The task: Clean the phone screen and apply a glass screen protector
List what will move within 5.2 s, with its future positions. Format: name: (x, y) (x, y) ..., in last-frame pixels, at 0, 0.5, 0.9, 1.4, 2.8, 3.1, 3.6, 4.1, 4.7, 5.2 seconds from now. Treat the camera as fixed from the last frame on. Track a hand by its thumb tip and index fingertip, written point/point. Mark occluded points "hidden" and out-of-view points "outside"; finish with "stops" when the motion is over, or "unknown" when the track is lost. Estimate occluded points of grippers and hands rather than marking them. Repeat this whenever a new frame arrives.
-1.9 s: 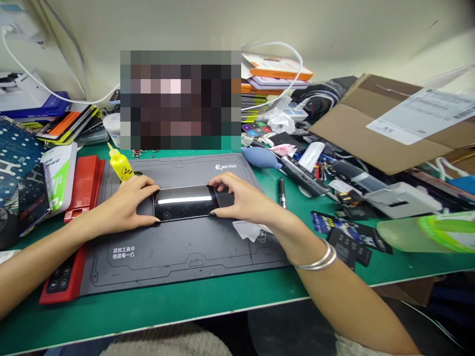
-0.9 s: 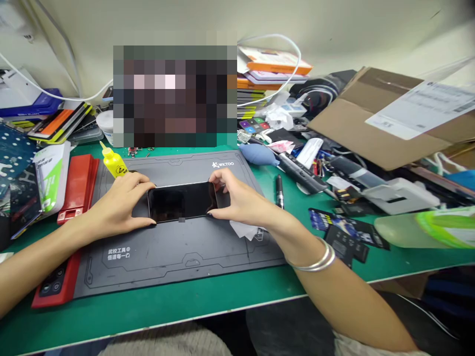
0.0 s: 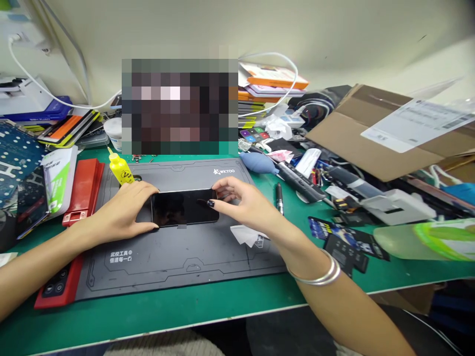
right hand: (209, 203)/(213, 193) (213, 193)/(209, 192) (216, 195)/(210, 189) (221, 189)/(215, 191) (221, 185)/(218, 185) (213, 194)/(212, 199) (219, 190)/(211, 184) (220, 189)/(214, 185) (217, 191)/(214, 188) (218, 195)/(215, 189)

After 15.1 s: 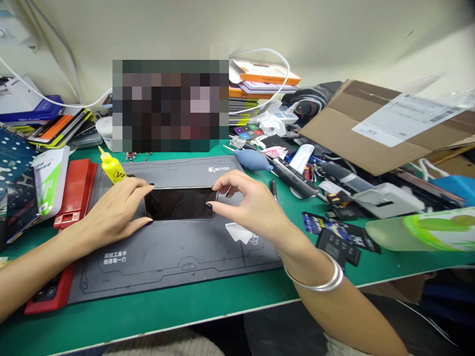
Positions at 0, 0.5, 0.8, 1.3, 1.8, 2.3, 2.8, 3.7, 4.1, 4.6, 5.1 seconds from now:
clear glass screen protector: (180, 204) (179, 204) (179, 203) (179, 202) (180, 202) (180, 202) (181, 201) (216, 167) (217, 170) stops
left hand: (149, 212)/(152, 191) (149, 212)/(153, 191) (149, 213)/(152, 191) (149, 213)/(151, 190) (148, 213)/(152, 189) (148, 214)/(153, 188) (148, 214)/(155, 190) (147, 215)/(149, 181) (148, 214)/(151, 190) (148, 215)/(152, 196) (150, 215)/(153, 192)
right hand: (212, 201)/(216, 195) (211, 203)/(210, 192) (205, 211)/(204, 197) (201, 212)/(202, 195) (204, 211)/(203, 199) (204, 212)/(202, 200) (200, 215)/(201, 201) (227, 183)/(238, 165) (226, 181)/(239, 169) (226, 182)/(236, 170) (243, 214)/(248, 220)

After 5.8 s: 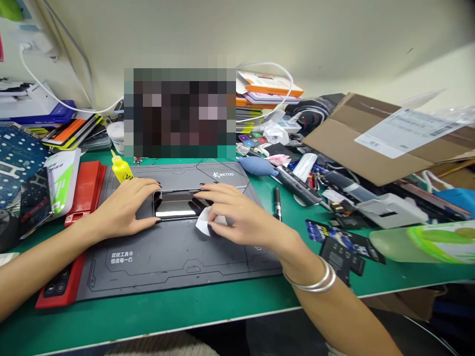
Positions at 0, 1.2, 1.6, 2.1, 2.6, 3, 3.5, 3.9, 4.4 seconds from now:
white cleaning wipe: (208, 221) (228, 198) (227, 197) (225, 198) stops
yellow needle-tip squeeze bottle: (122, 171) (148, 197) (149, 197) (149, 198) (149, 197) (148, 196) (147, 194) stops
left hand: (156, 213)/(160, 192) (153, 201)/(155, 188) (154, 201)/(157, 193) (153, 198)/(157, 193) (154, 199)/(156, 194) (152, 197)/(157, 193) (150, 196)/(154, 191) (149, 196)/(154, 190) (144, 194)/(153, 189)
right hand: (212, 218)/(212, 227) (236, 189)/(232, 193) (235, 190)/(232, 194) (234, 191)/(231, 195) stops

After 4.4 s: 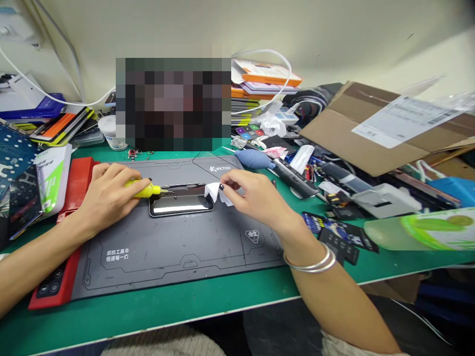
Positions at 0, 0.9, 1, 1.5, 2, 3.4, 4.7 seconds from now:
yellow needle-tip squeeze bottle: (140, 189) (146, 191) (148, 191) (156, 194) (156, 195) (157, 199) (148, 202)
left hand: (139, 190)/(147, 185) (146, 196)/(153, 182) (145, 198)/(157, 182) (146, 200)/(160, 187) (151, 201)/(160, 193) (145, 204)/(160, 197) (144, 207)/(152, 199)

